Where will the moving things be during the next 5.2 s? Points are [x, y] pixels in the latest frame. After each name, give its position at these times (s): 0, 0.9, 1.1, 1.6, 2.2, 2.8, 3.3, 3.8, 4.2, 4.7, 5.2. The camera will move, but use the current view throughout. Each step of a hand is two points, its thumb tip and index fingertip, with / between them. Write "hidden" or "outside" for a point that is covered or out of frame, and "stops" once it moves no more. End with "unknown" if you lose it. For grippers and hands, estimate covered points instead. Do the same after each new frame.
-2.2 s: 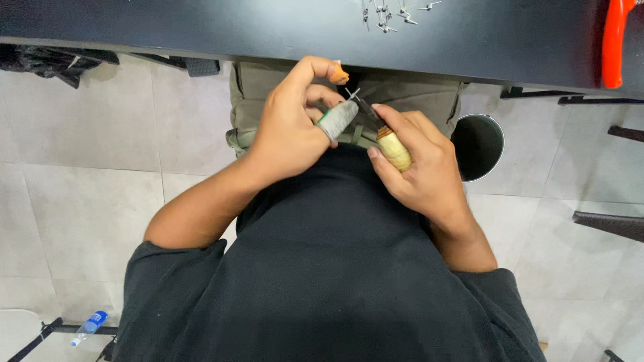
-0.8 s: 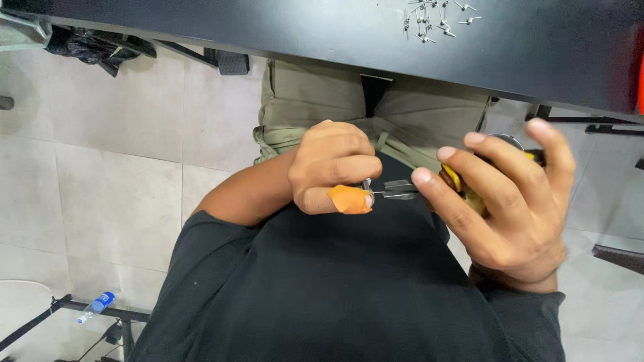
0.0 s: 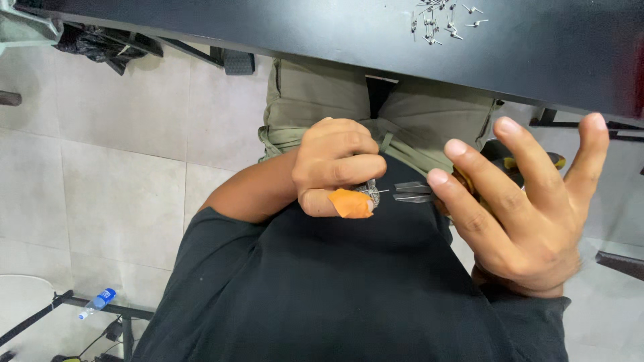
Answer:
snips with yellowish taped handle: [458, 187] [526, 7] [590, 56] [494, 122] [421, 133] [421, 134] [419, 135] [416, 139] [414, 137] [430, 135] [423, 141]
small green-handled tool: hidden [277, 7] [316, 48] [398, 133] [365, 103] hidden hidden [360, 95] [361, 101] [364, 108] [363, 119]
small metal pin component: [375, 190] outside hidden hidden hidden hidden hidden hidden hidden hidden hidden
small metal pin component: hidden hidden hidden [431, 126] [406, 82] [410, 78] [405, 87] [402, 85] [404, 94] [405, 84] [397, 98]
left hand: [368, 183]/[358, 195] outside [400, 101]/[415, 85] [412, 129]/[441, 110] [400, 100]/[410, 79] [391, 75]/[398, 72] [401, 96]/[412, 83] [375, 96]/[404, 74] [387, 102]/[404, 88] [385, 102]/[395, 79] [392, 117]/[387, 85]
right hand: [442, 173]/[436, 169] [492, 11]/outside [515, 73]/[561, 31] [430, 125]/[467, 105] [398, 144]/[418, 103] [404, 146]/[418, 106] [404, 142]/[417, 105] [397, 152]/[411, 112] [397, 150]/[412, 113] [411, 149]/[425, 107] [408, 153]/[419, 114]

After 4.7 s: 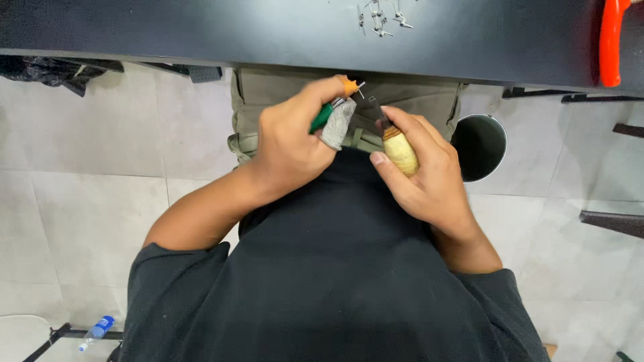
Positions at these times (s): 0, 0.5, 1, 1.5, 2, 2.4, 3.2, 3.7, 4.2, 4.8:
snips with yellowish taped handle: [392, 136] [388, 142] [382, 141] [424, 173] [412, 191] [422, 160] outside [463, 99] [398, 129] [385, 133]
small green-handled tool: [322, 118] [323, 128] hidden hidden hidden hidden outside [261, 49] [323, 108] [323, 110]
small metal pin component: [359, 89] [354, 103] [354, 105] [349, 145] [342, 200] [339, 192] hidden hidden hidden hidden
left hand: [343, 109]/[348, 85] [352, 122]/[342, 91] [343, 107]/[349, 96] [339, 195]/[341, 182] [338, 202]/[337, 210] [335, 193]/[327, 195] outside [370, 127]/[401, 118] [359, 101]/[367, 80] [361, 103]/[369, 88]
right hand: [376, 152]/[384, 109] [374, 156]/[380, 116] [372, 150]/[375, 115] [402, 181]/[399, 162] [394, 177]/[380, 180] [403, 155]/[397, 149] outside [400, 120]/[430, 92] [377, 144]/[397, 93] [365, 145]/[377, 103]

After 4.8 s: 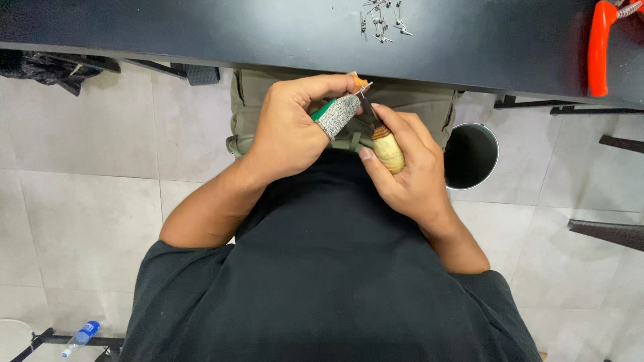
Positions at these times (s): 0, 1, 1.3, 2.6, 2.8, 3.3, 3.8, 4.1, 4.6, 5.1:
snips with yellowish taped handle: [381, 135] [383, 136] [381, 138] [387, 137] [383, 141] [386, 140] [414, 180] [408, 174] [431, 18] outside
small green-handled tool: [322, 111] [318, 103] [317, 101] [328, 117] [332, 136] hidden hidden hidden outside [330, 102]
small metal pin component: [362, 89] [366, 87] [360, 86] [360, 95] [357, 99] [348, 108] [332, 190] [332, 186] hidden hidden
left hand: [359, 105]/[367, 91] [344, 97]/[360, 84] [348, 99]/[362, 79] [338, 102]/[357, 90] [349, 100]/[352, 98] [337, 105]/[343, 99] [329, 191]/[321, 192] [331, 189]/[320, 184] outside [358, 85]/[372, 57]
right hand: [362, 146]/[374, 106] [371, 145]/[380, 107] [366, 152]/[373, 112] [372, 151]/[378, 109] [369, 154]/[373, 117] [382, 139]/[377, 106] [395, 167]/[382, 167] [387, 163]/[374, 163] [420, 39]/[430, 21] [450, 21]/outside

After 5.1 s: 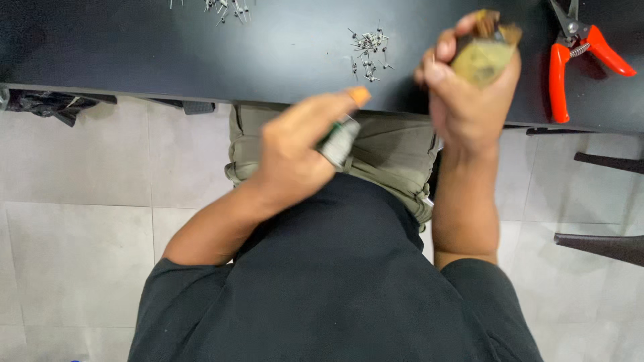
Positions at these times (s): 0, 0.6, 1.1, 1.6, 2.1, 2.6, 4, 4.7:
snips with yellowish taped handle: [488, 45] [444, 145] [382, 158] [377, 161] [377, 163] [376, 160] [382, 162] [373, 168]
small green-handled tool: [327, 136] [323, 137] [321, 138] [321, 141] [314, 143] hidden hidden hidden
small metal pin component: hidden hidden [355, 116] [356, 122] [354, 124] [355, 120] [361, 126] [348, 134]
left hand: [352, 121]/[363, 98] [360, 153]/[396, 145] [350, 135]/[358, 119] [352, 139]/[359, 123] [339, 129]/[355, 120] [331, 129]/[349, 115] [337, 135]/[360, 129] [336, 138]/[343, 126]
right hand: [428, 66]/[461, 30] [391, 153]/[416, 135] [365, 168]/[378, 129] [358, 172]/[366, 135] [364, 172]/[369, 136] [362, 167]/[367, 134] [368, 176]/[372, 138] [366, 173]/[365, 142]

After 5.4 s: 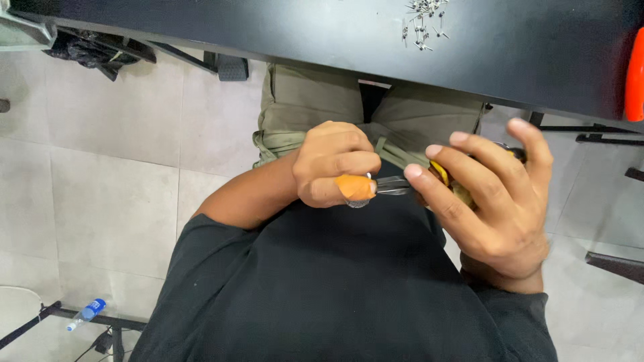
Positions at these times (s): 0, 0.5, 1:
snips with yellowish taped handle: [443, 181] [480, 149] [467, 16]
left hand: [370, 180]/[359, 181] [339, 99]/[336, 76] outside
right hand: [423, 172]/[411, 169] [464, 120]/[474, 104] [455, 31]/[466, 15]

